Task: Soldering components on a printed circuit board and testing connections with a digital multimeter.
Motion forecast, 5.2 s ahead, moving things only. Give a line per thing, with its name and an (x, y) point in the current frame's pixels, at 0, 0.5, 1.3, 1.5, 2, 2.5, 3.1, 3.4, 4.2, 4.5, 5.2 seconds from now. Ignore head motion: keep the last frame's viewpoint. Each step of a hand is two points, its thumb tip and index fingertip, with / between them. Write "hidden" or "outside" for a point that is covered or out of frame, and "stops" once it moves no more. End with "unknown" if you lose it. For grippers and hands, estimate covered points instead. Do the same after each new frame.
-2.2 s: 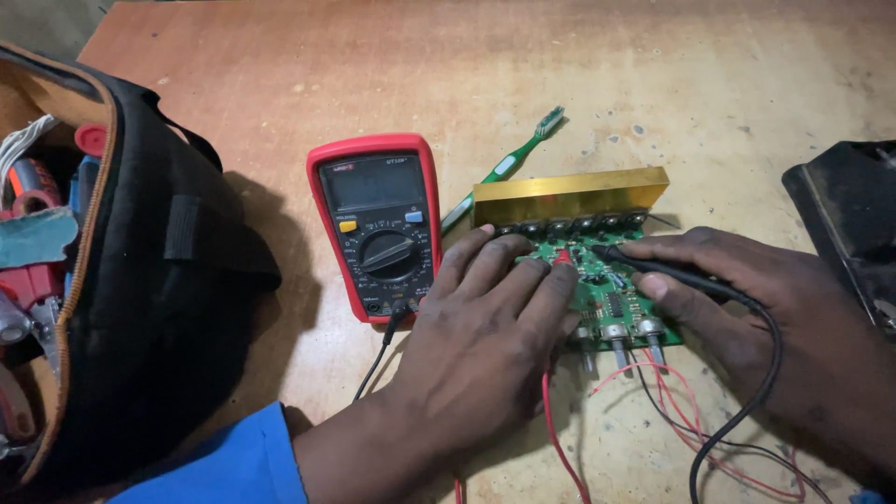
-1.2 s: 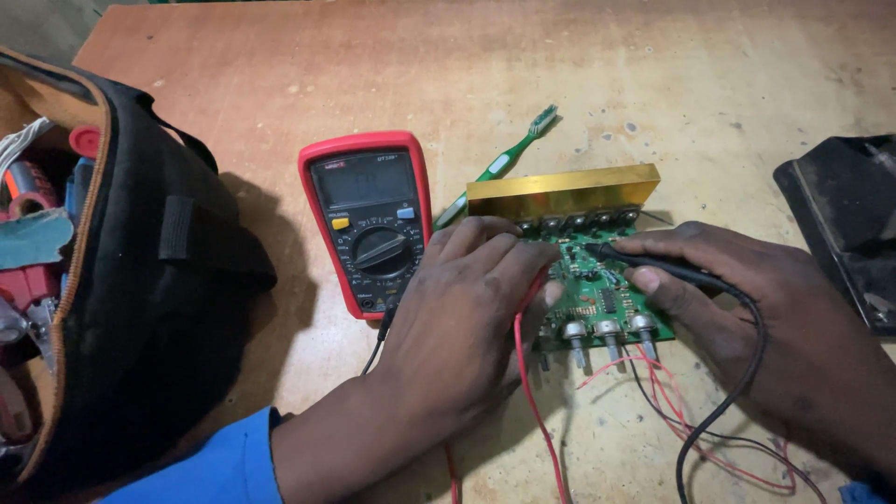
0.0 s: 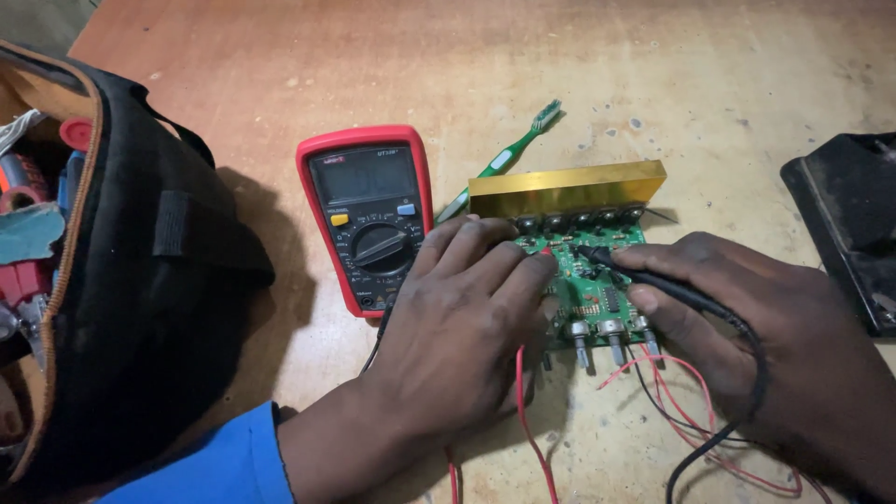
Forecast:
red multimeter probe: (540, 266) (533, 304) (536, 289) (536, 289) (535, 286) (523, 321) (518, 323) (522, 322) (523, 319) (527, 303) (529, 303)
black multimeter probe: (651, 280) (636, 296) (630, 295) (630, 296) (635, 295) (644, 282) (654, 270) (653, 271) (653, 273) (654, 273) (681, 262)
right hand: (643, 297)/(619, 252) (622, 310)/(598, 270) (617, 313)/(591, 265) (616, 313)/(590, 264) (617, 308)/(590, 257) (632, 295)/(599, 258) (640, 281)/(601, 253) (640, 284)/(601, 252) (641, 288)/(600, 256) (638, 289)/(599, 256) (659, 277)/(612, 251)

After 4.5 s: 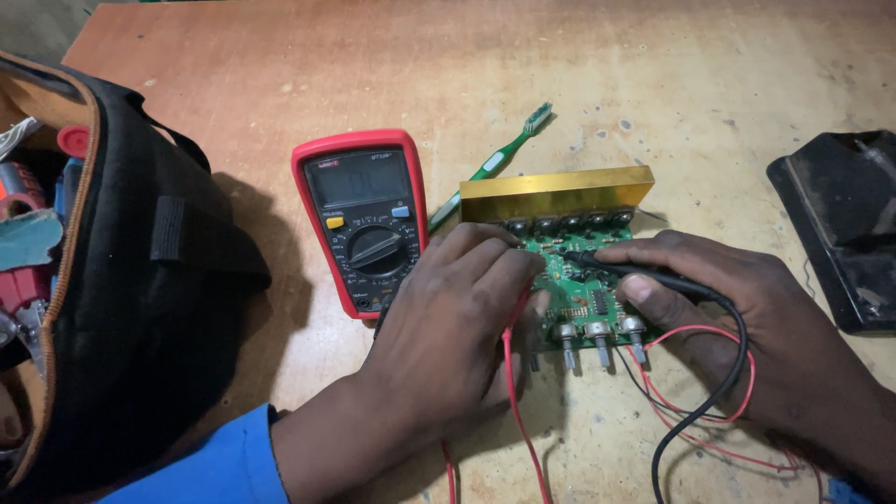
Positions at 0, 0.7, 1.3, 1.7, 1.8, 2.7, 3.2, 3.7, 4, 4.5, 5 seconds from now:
red multimeter probe: (521, 302) (523, 302) (567, 281) (564, 295) (564, 295) (563, 288) (570, 271) (572, 275) (573, 275) (538, 275) (578, 266)
black multimeter probe: (644, 272) (670, 261) (723, 237) (696, 245) (696, 245) (709, 244) (696, 252) (692, 256) (691, 254) (735, 233) (719, 240)
left hand: (544, 295)/(539, 279) (547, 295)/(540, 283) (581, 312)/(580, 262) (584, 310)/(581, 271) (584, 310)/(581, 272) (578, 312)/(572, 287) (567, 311)/(579, 279) (583, 302)/(581, 277) (576, 307)/(582, 271) (558, 277)/(548, 263) (558, 297)/(582, 267)
right hand: (629, 288)/(591, 256) (649, 275)/(604, 251) (692, 219)/(675, 227) (665, 236)/(643, 226) (663, 236)/(640, 227) (690, 233)/(662, 239) (678, 237)/(652, 243) (668, 246)/(643, 253) (667, 246)/(641, 252) (716, 210)/(692, 221) (702, 216)/(682, 229)

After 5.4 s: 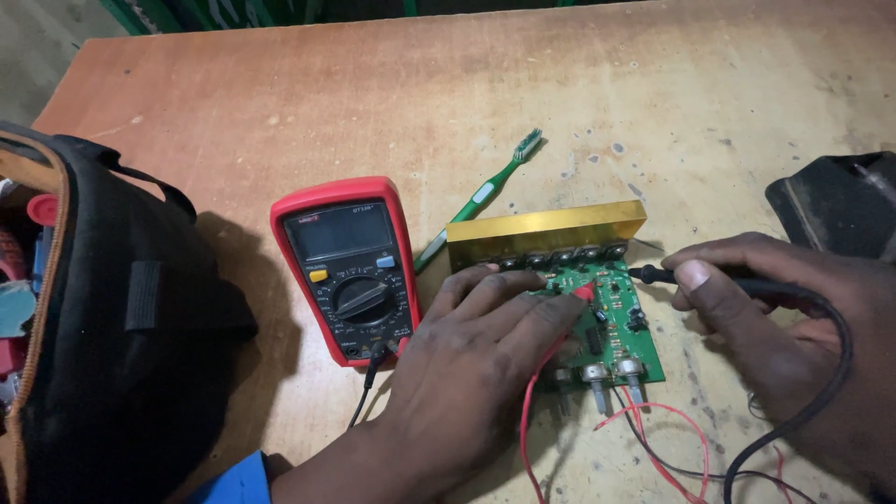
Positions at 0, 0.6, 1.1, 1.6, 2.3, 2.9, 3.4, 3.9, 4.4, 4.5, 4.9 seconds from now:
red multimeter probe: (566, 328) (569, 324) (578, 308) (580, 308) (567, 321) (478, 352) (483, 355) (499, 355) (501, 358) (501, 359) (493, 371)
black multimeter probe: (715, 280) (707, 284) (707, 287) (705, 289) (707, 297) (675, 310) (633, 332) (627, 328) (627, 333) (627, 335) (635, 337)
left hand: (577, 349)/(582, 299) (579, 340)/(583, 301) (579, 336)/(584, 296) (563, 337)/(588, 294) (584, 336)/(583, 302) (496, 352)/(493, 326) (505, 364)/(503, 327) (509, 370)/(516, 328) (513, 371)/(521, 330) (514, 369)/(522, 329) (510, 380)/(514, 345)
right hand: (690, 262)/(673, 265) (673, 271)/(665, 278) (672, 275)/(657, 277) (669, 281)/(655, 283) (667, 285)/(661, 293) (657, 316)/(639, 287) (629, 343)/(602, 309) (623, 337)/(601, 305) (621, 345)/(595, 314) (621, 348)/(593, 316) (631, 348)/(602, 319)

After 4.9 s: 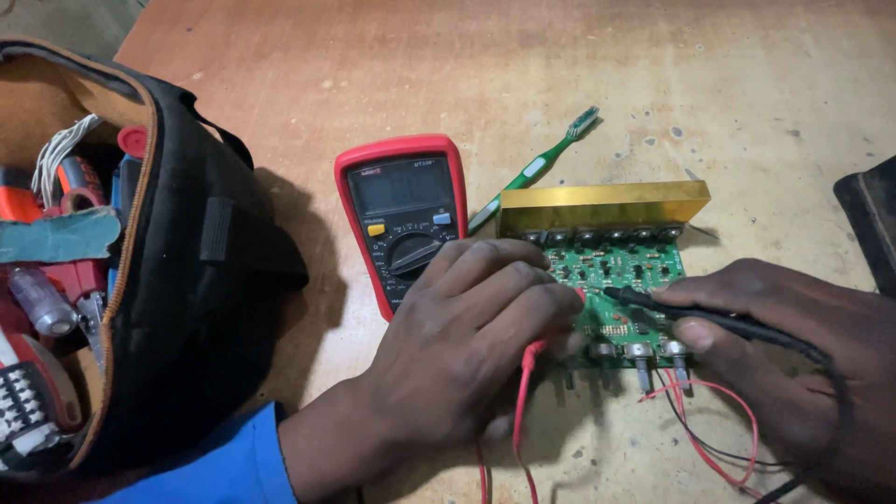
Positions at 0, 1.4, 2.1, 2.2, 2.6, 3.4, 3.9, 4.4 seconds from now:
red multimeter probe: (552, 329) (565, 374) (565, 373) (564, 373) (564, 370) (565, 347) (564, 344) (562, 334)
left hand: (571, 337)/(572, 306) (567, 365)/(578, 341) (562, 360)/(584, 341) (576, 364)/(585, 338) (569, 356)/(583, 336) (568, 341)/(578, 313) (569, 340)/(580, 313) (572, 339)/(576, 305)

